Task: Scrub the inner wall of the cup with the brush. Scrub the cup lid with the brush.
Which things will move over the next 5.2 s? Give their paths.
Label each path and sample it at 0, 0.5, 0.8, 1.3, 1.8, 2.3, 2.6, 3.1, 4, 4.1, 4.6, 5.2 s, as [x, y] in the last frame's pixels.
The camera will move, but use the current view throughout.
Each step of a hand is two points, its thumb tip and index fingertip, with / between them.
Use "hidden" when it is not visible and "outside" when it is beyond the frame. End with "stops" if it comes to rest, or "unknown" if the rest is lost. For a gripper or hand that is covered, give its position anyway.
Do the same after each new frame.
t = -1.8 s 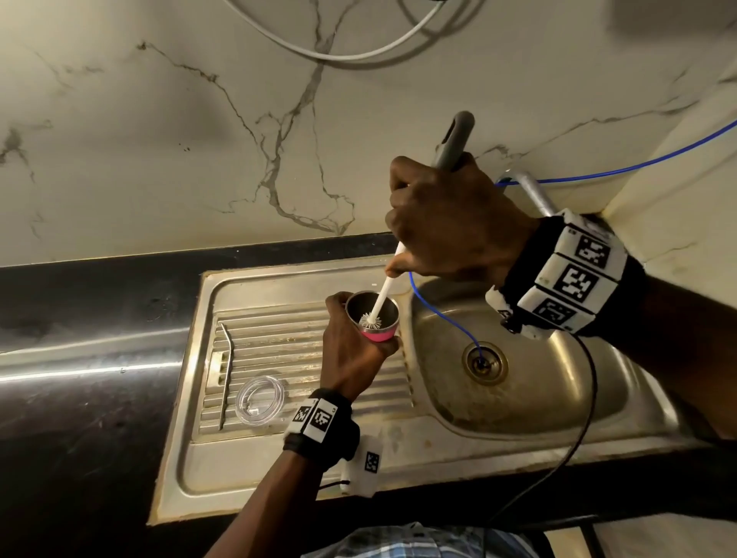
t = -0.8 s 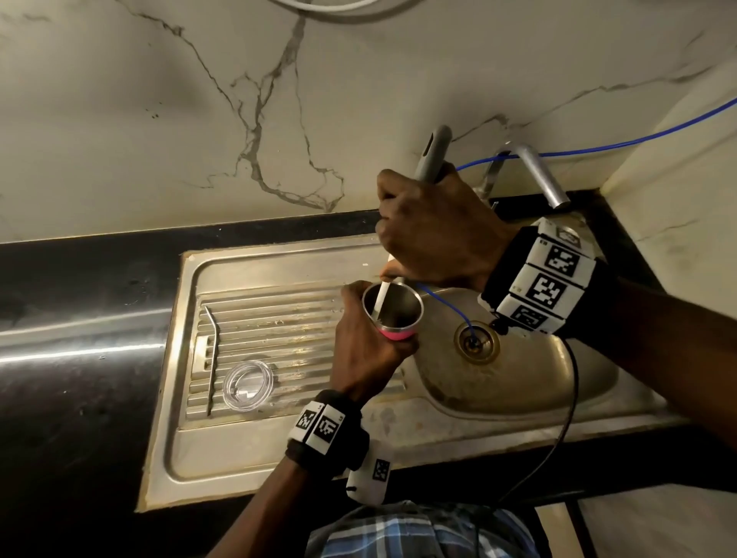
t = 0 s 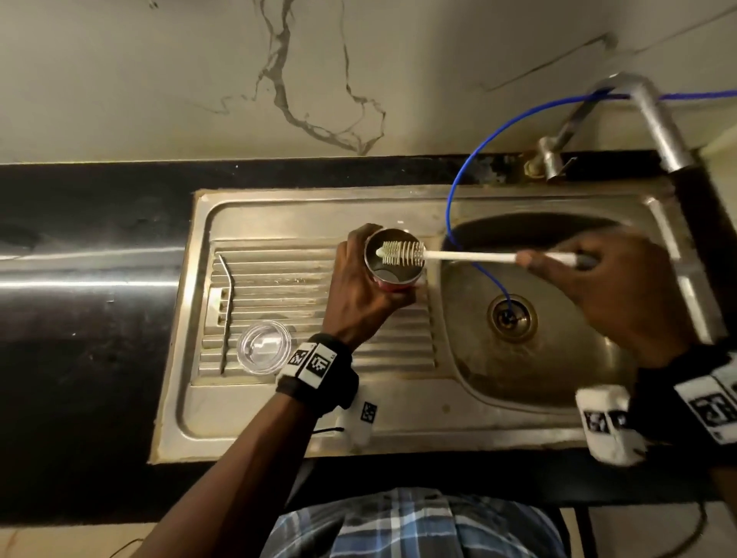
pink steel cup: [395, 262] [391, 227] [396, 231] [393, 238] [403, 238] stops
white and grey bottle brush: [507, 258] [492, 250] [494, 259] [488, 267] [477, 280] [504, 351] [512, 402] [544, 395] [551, 381] [545, 392] [549, 364] [522, 328]
clear plastic cup lid: [265, 346] [265, 346] [265, 346] [265, 346] [268, 343] [289, 319] [366, 322] [397, 319] [407, 293] [407, 294] [399, 298] [384, 278]
left hand: [418, 294]/[381, 235] [412, 257]/[379, 206] [415, 261]/[383, 208] [412, 270]/[373, 214] [285, 362]/[266, 306] [326, 341]/[293, 294] [356, 302]/[370, 300] [385, 284]/[422, 303] [394, 245]/[429, 276] [394, 245]/[427, 282] [384, 247]/[421, 277] [369, 225]/[402, 256]
right hand: [523, 257]/[548, 273] [503, 305]/[497, 297] [485, 311]/[484, 302] [481, 319]/[478, 310] [479, 329]/[472, 332] [516, 398]/[503, 396] [540, 452]/[522, 422] [555, 410]/[534, 369] [574, 405]/[546, 351] [574, 420]/[546, 360] [560, 380]/[543, 328] [537, 347]/[513, 305]

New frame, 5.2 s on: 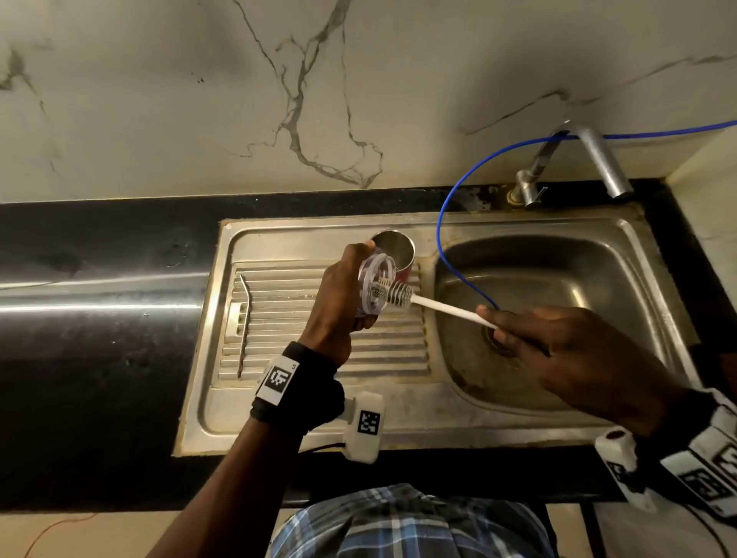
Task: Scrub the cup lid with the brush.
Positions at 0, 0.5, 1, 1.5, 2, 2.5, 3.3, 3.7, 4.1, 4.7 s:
white and grey bottle brush: [487, 322] [501, 356] [518, 343] [516, 347] [518, 339] [535, 301] [527, 300] [532, 296] [536, 289] [529, 312]
clear plastic cup lid: [375, 284] [382, 305] [392, 297] [393, 295] [390, 292] [396, 280] [392, 283] [396, 281] [399, 281] [392, 281]
left hand: [362, 241]/[390, 265] [371, 257]/[399, 285] [382, 249]/[414, 276] [383, 250]/[408, 274] [376, 248]/[403, 271] [382, 236]/[413, 265] [371, 240]/[407, 263] [372, 239]/[413, 259] [376, 240]/[417, 262] [371, 242]/[410, 263]
right hand: [501, 338]/[479, 304] [511, 365]/[494, 335] [514, 346]/[512, 339] [516, 344]/[512, 350] [506, 335]/[538, 353] [518, 299]/[554, 314] [512, 296]/[548, 312] [508, 290]/[546, 309] [517, 288]/[547, 302] [515, 310]/[542, 313]

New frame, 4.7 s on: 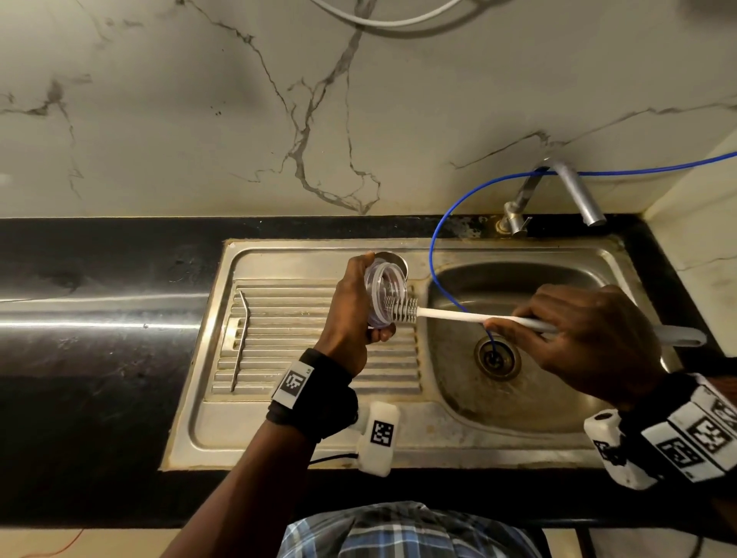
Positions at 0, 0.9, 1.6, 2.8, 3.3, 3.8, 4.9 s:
white and grey bottle brush: [511, 323] [508, 313] [498, 323] [495, 309] [498, 319] [490, 322] [509, 294]
clear plastic cup lid: [385, 292] [383, 282] [369, 279] [374, 276] [372, 277] [370, 280] [383, 280]
left hand: [367, 257]/[402, 278] [367, 243]/[396, 268] [353, 239]/[383, 268] [357, 233]/[383, 263] [357, 234]/[384, 266] [353, 238]/[379, 270] [353, 232]/[402, 277]
right hand: [497, 321]/[524, 326] [493, 311]/[516, 319] [476, 317]/[509, 336] [474, 307]/[512, 332] [475, 309]/[508, 331] [473, 320]/[509, 338] [493, 293]/[519, 309]

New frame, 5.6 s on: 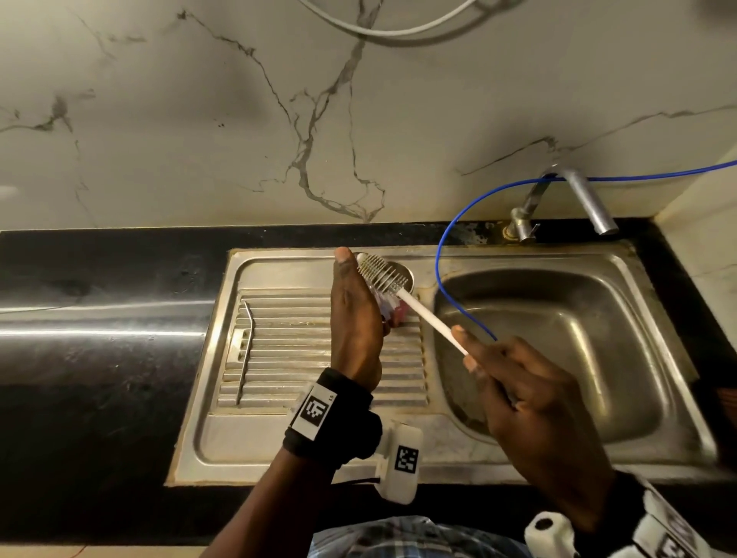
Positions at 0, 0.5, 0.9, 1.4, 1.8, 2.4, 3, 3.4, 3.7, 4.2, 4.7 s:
white and grey bottle brush: [462, 349] [464, 342] [466, 341] [476, 340] [482, 327] [487, 334] [488, 328] [492, 326] [484, 338] stops
clear plastic cup lid: [381, 298] [376, 286] [363, 277] [363, 282] [367, 282] [369, 295] [371, 297] [375, 294] [369, 297] [371, 299] [370, 304]
left hand: [349, 256]/[387, 267] [341, 239]/[370, 260] [329, 236]/[362, 251] [334, 243]/[370, 245] [348, 244]/[382, 249] [351, 253]/[384, 259] [348, 257]/[382, 264] [356, 255]/[387, 262] [353, 255]/[386, 260] [355, 262]/[389, 261] [354, 268]/[383, 279]
right hand: [476, 367]/[460, 324] [478, 361]/[461, 319] [485, 361]/[464, 322] [492, 351]/[469, 317] [502, 342]/[482, 308] [502, 346]/[483, 311] [497, 333]/[475, 307] [501, 331]/[481, 301] [500, 347]/[478, 315] [501, 343]/[479, 313] [498, 352]/[476, 314]

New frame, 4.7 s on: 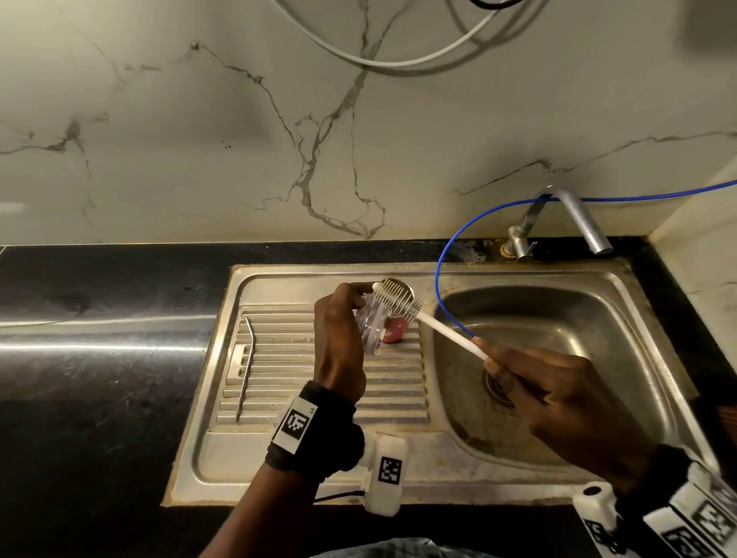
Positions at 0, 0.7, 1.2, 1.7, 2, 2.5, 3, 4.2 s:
clear plastic cup lid: [372, 321] [376, 319] [379, 325] [377, 329] [381, 326] [377, 323] [388, 327] [372, 308]
left hand: [356, 285]/[384, 296] [360, 282]/[389, 289] [354, 279]/[373, 299] [367, 289]/[390, 312] [368, 293]/[395, 316] [369, 280]/[383, 307] [377, 274]/[411, 300] [352, 265]/[377, 268]

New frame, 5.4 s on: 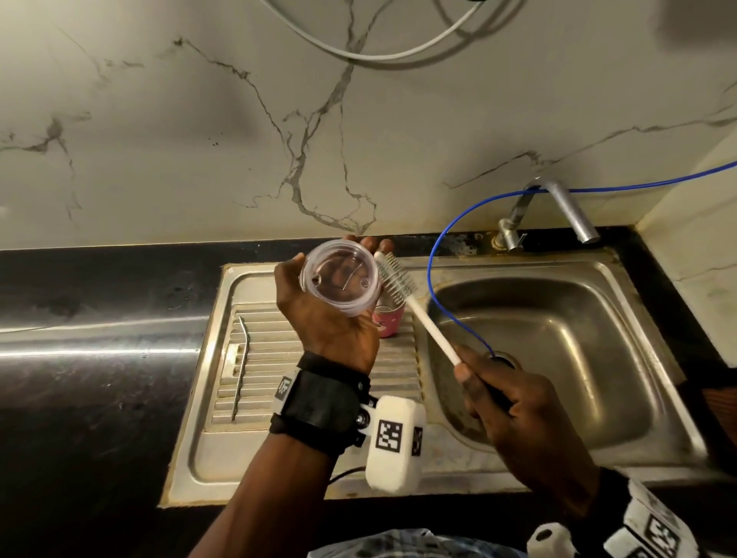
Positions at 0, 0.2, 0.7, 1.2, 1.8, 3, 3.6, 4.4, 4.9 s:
white and grey bottle brush: [454, 358] [459, 348] [474, 365] [471, 364] [454, 359] [454, 350] [454, 360] [473, 348] [468, 333]
clear plastic cup lid: [342, 276] [361, 286] [364, 284] [391, 304] [382, 307] [380, 296] [373, 301] [384, 308] [389, 304]
left hand: [307, 253]/[354, 243] [326, 262]/[365, 250] [345, 270]/[385, 253] [370, 283]/[411, 283] [354, 274]/[388, 284] [341, 258]/[369, 267] [320, 254]/[374, 263] [323, 250]/[402, 277] [353, 247]/[393, 264]
right hand: [468, 372]/[448, 343] [468, 361]/[452, 332] [485, 380]/[472, 344] [479, 374]/[462, 338] [463, 374]/[451, 335] [462, 368]/[450, 327] [465, 376]/[450, 336] [485, 366]/[471, 330] [476, 345]/[464, 311]

